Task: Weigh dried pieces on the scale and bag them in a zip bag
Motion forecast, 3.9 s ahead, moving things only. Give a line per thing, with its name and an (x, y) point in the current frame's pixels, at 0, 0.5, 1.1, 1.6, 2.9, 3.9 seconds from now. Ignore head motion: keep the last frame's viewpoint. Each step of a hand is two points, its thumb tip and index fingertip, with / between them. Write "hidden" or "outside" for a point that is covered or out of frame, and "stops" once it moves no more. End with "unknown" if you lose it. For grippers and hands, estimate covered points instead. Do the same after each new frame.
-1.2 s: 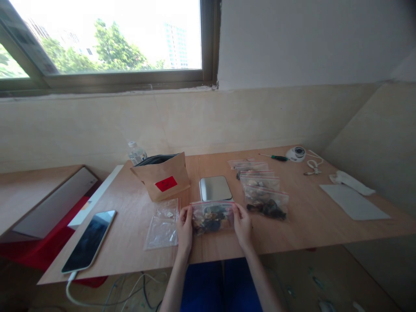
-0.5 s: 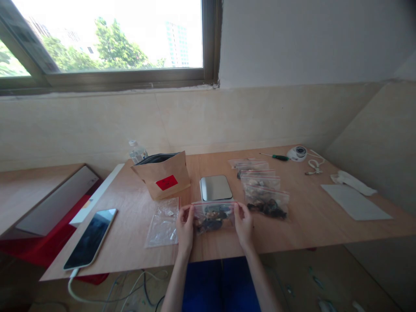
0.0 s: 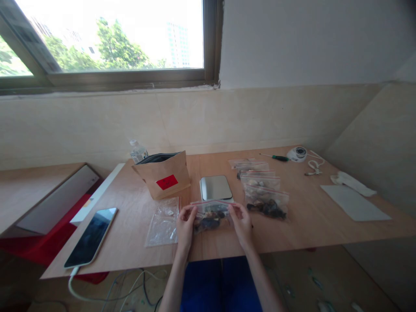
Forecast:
left hand: (196, 209)/(196, 208) (195, 210)/(194, 210) (199, 210)/(200, 210) (199, 210)/(200, 210) (202, 211)/(203, 211) (203, 213)/(203, 212)

